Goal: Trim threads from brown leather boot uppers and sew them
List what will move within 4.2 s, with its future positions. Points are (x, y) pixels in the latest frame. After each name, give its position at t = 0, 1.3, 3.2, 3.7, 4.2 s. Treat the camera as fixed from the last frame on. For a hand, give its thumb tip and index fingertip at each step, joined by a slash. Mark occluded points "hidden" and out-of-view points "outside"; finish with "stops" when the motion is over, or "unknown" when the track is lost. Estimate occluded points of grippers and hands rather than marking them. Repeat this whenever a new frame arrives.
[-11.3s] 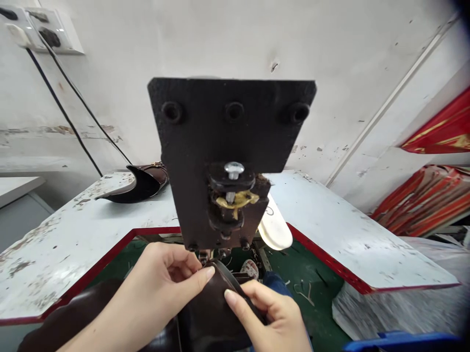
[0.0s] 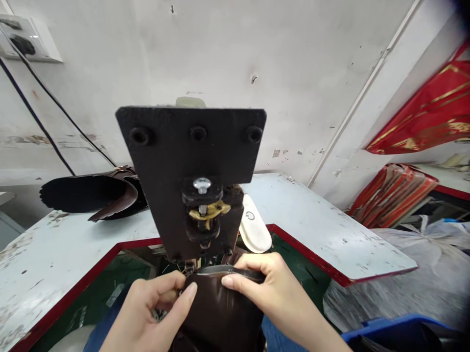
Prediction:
brown leather boot upper: (219, 313) (205, 313) (223, 312) (185, 319) (183, 320)
left hand: (196, 281)/(176, 317) (197, 280)/(189, 283) unknown

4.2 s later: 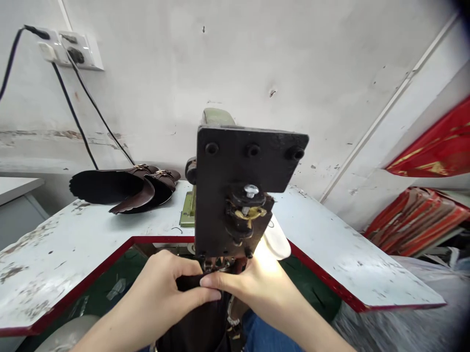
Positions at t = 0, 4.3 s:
brown leather boot upper: (202, 315) (137, 167)
left hand: (216, 290)/(206, 294) (251, 347)/(249, 348)
right hand: (206, 277)/(208, 251) outside/(265, 327)

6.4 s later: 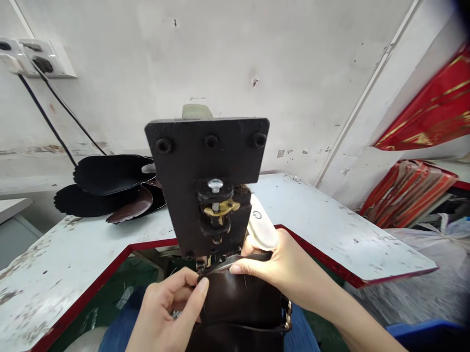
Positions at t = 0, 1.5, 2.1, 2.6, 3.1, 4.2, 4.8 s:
brown leather boot upper: (236, 308) (229, 307) (211, 312) (205, 313) (197, 313) (228, 299) (211, 305)
left hand: (215, 275)/(198, 307) (200, 272)/(175, 317) (201, 274)/(198, 277) (187, 282)/(188, 287) (175, 281)/(171, 309) unknown
right hand: (231, 263)/(245, 270) (224, 262)/(232, 258) (222, 272)/(227, 266) (231, 268)/(257, 272) (219, 267)/(244, 274) (221, 256)/(237, 252) (229, 268)/(234, 261)

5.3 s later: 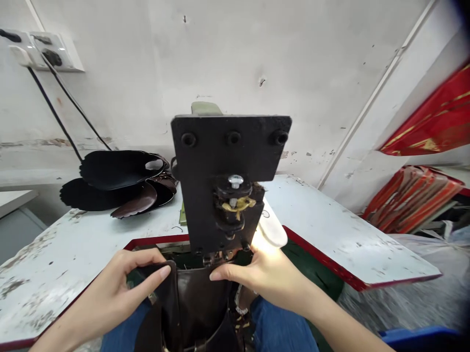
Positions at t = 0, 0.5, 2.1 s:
brown leather boot upper: (195, 308) (207, 306) outside
left hand: (173, 268)/(171, 262) (204, 275)/(196, 301) outside
right hand: (213, 272)/(215, 258) (230, 275)/(236, 267) outside

